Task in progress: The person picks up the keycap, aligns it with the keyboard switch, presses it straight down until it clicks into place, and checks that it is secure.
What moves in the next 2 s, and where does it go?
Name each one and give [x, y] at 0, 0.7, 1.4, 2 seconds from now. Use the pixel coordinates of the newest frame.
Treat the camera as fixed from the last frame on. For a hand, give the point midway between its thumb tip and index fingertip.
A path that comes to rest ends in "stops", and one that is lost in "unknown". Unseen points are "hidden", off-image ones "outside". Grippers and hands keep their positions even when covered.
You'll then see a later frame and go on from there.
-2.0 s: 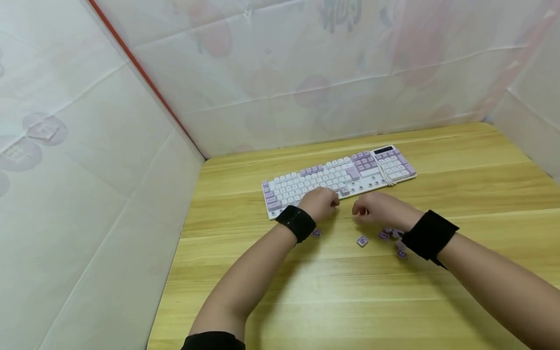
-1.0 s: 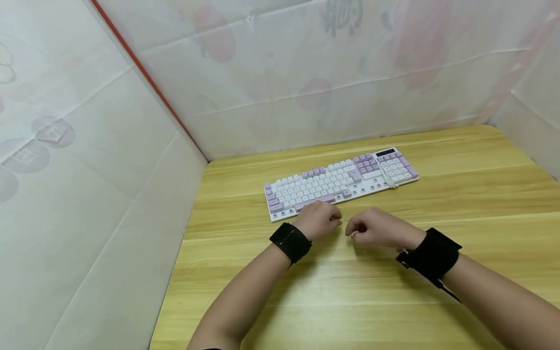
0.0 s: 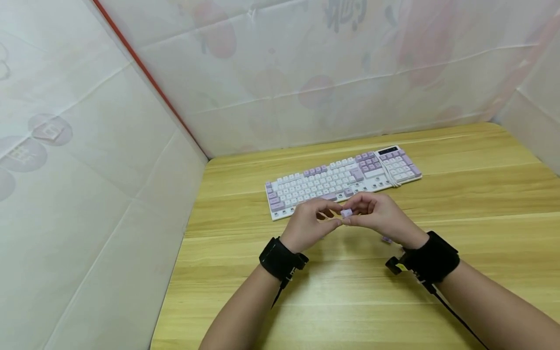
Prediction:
small purple keycap: [347, 214] [345, 224] [344, 225] hidden
left hand: [349, 217] [352, 225] [347, 226] [338, 219]
right hand: [351, 216] [350, 225] [347, 226] [347, 193]

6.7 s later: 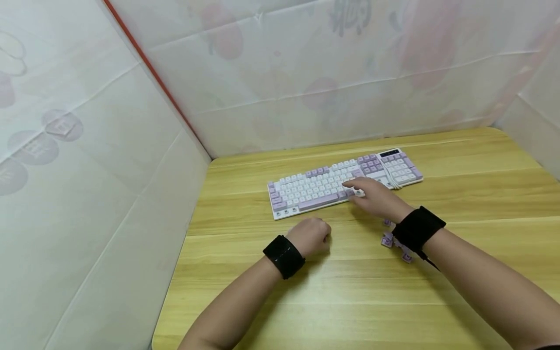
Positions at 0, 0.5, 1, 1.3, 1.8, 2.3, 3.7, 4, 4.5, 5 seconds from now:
small purple keycap: hidden [328, 230] [334, 222] [334, 220] [329, 217] [332, 219] [331, 233] [332, 235] [331, 232] [311, 221]
left hand: [327, 244] [340, 236] [341, 221] [340, 217] [338, 215] [341, 220] [339, 226] [341, 229] [339, 231] [318, 220]
right hand: [352, 192] [360, 194] [359, 197] [357, 198] [356, 202] [355, 205] [338, 236] [339, 238] [338, 238] [318, 225]

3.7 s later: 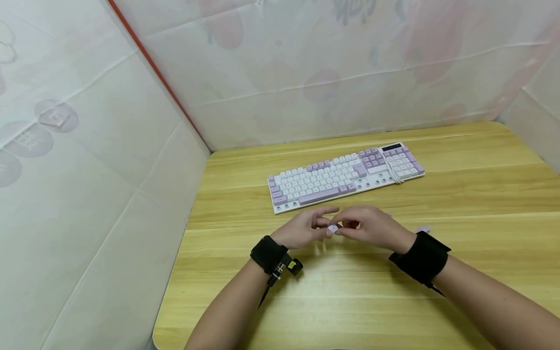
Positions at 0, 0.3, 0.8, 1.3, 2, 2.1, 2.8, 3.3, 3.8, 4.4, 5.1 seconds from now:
small purple keycap: [333, 228] [333, 231] [332, 227] [312, 216] [298, 200] stops
left hand: [341, 221] [342, 225] [341, 227] [319, 215] [297, 198] [298, 199] [298, 197] [298, 197] [297, 194] [293, 203] [290, 200]
right hand: [340, 231] [341, 233] [339, 233] [319, 220] [306, 198] [306, 197] [301, 200] [302, 200] [305, 201] [305, 202] [304, 230]

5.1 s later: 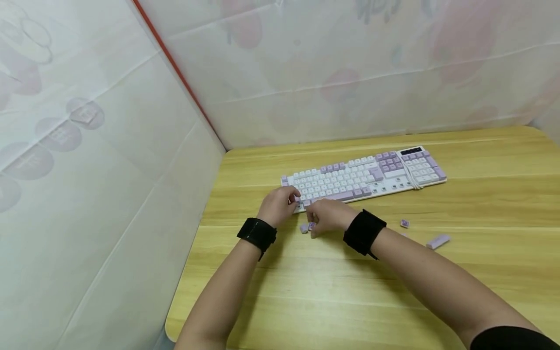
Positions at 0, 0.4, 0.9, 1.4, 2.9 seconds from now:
small purple keycap: [312, 226] [315, 220] [321, 211] [339, 195] [334, 197]
left hand: [302, 202] [300, 198] [310, 194] [330, 191] [338, 199]
right hand: [316, 233] [324, 230] [322, 217] [339, 197] [335, 196]

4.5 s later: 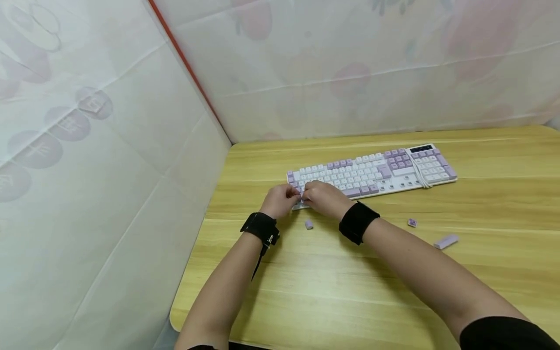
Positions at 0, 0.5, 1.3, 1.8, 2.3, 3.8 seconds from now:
small purple keycap: [309, 225] [309, 225] [309, 225] [306, 225] [318, 216] [336, 197]
left hand: [304, 197] [303, 198] [304, 198] [303, 189] [313, 189] [338, 199]
right hand: [308, 204] [308, 204] [308, 209] [308, 231] [320, 219] [348, 198]

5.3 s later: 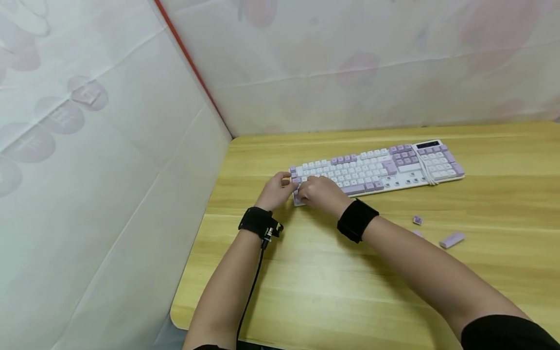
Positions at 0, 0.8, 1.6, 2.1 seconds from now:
left hand: [298, 178] [298, 190] stops

